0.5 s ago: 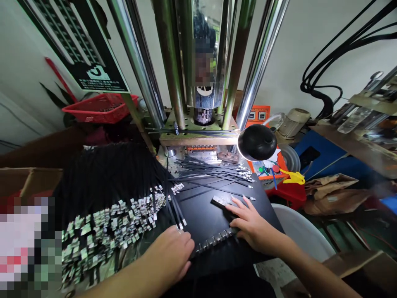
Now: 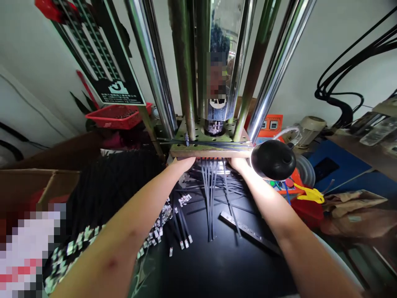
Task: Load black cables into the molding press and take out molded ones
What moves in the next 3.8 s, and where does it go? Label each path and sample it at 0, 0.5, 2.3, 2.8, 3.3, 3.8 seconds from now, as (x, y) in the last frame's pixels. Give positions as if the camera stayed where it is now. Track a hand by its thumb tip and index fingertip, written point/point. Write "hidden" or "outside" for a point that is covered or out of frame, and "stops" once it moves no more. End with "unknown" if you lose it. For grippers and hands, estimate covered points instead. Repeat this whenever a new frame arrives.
slotted metal fixture bar: (249, 232) (249, 232) (249, 232) (228, 268) (205, 284) (205, 284)
left hand: (195, 155)/(198, 149) (206, 164)/(211, 158) unknown

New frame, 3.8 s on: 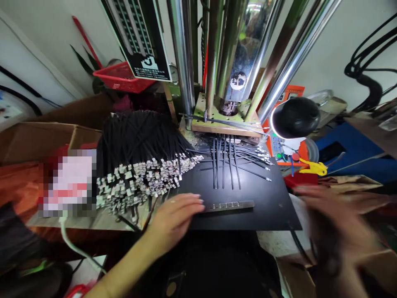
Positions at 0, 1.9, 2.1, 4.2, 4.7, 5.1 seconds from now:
bunch of black cables: hidden (253, 226) (229, 231) (228, 228) (227, 227) (225, 226)
right hand: (294, 211)/(284, 202) (246, 206)/(243, 209) (246, 206)/(241, 212) (260, 206)/(252, 194) (248, 208)/(239, 198) unknown

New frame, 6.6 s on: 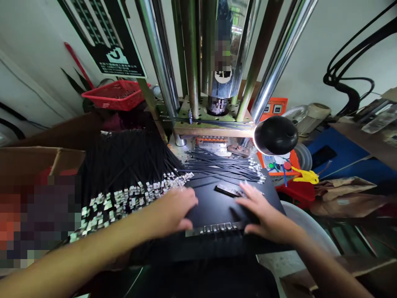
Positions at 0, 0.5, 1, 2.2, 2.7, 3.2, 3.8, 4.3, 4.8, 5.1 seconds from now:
slotted metal fixture bar: (217, 228) (216, 140) hidden (212, 142) stops
slotted metal fixture bar: (234, 194) (241, 195) (241, 195) (241, 195) (241, 195) (233, 213) (221, 221) stops
bunch of black cables: (220, 250) (214, 180) stops
bunch of black cables: hidden hidden hidden hidden hidden hidden hidden (186, 203) (247, 187) (245, 203)
left hand: (193, 215)/(196, 203) (199, 141)/(203, 138) (208, 142)/(212, 137) (163, 257)/(170, 244) unknown
right hand: (246, 213)/(237, 197) (234, 141)/(229, 138) (223, 142)/(217, 138) unknown

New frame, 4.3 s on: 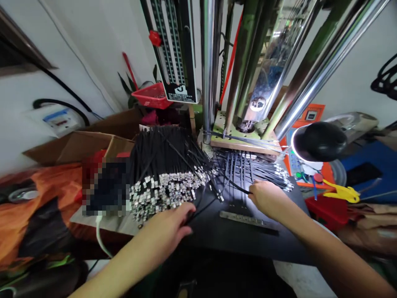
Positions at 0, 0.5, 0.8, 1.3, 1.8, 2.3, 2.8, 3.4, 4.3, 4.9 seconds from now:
bunch of black cables: (214, 196) (271, 192) (268, 209) (262, 250) (262, 250) (255, 251) (256, 252) (252, 248) (246, 244) (247, 246)
right hand: (251, 192)/(253, 198) (306, 202)/(301, 204) unknown

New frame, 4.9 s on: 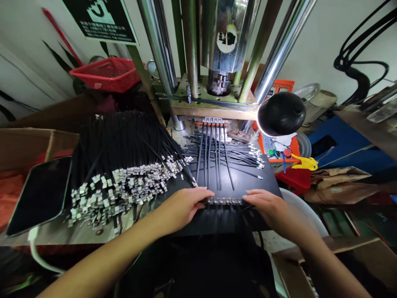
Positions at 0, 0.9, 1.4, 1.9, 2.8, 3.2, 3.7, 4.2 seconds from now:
slotted metal fixture bar: (213, 121) (215, 128) (216, 131) (221, 148) (249, 181) (246, 179) stops
slotted metal fixture bar: (224, 201) (221, 202) (221, 202) (221, 202) (221, 202) (223, 156) hidden hidden
bunch of black cables: (213, 158) (212, 162) (214, 163) (213, 175) hidden hidden hidden hidden
bunch of black cables: (225, 223) (221, 220) (221, 220) (221, 220) (221, 220) (224, 199) (219, 181) (215, 167)
left hand: (206, 202)/(217, 195) (206, 131)/(207, 124) (208, 125)/(207, 118) (200, 143)/(205, 144) (205, 167)/(209, 151) (204, 159)/(203, 158) unknown
right hand: (255, 202)/(241, 201) (209, 115)/(207, 115) unknown

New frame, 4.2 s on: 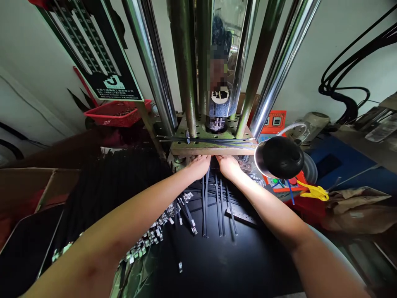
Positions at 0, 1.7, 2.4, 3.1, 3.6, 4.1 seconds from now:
slotted metal fixture bar: (244, 218) (244, 218) (223, 257) (223, 255) (226, 251) (226, 251)
bunch of black cables: hidden hidden hidden hidden outside (224, 296)
right hand: (220, 159)/(216, 156) outside/(281, 294) (219, 253)/(221, 248) (310, 217)/(303, 211) (233, 260)/(230, 263) (231, 272)/(224, 275)

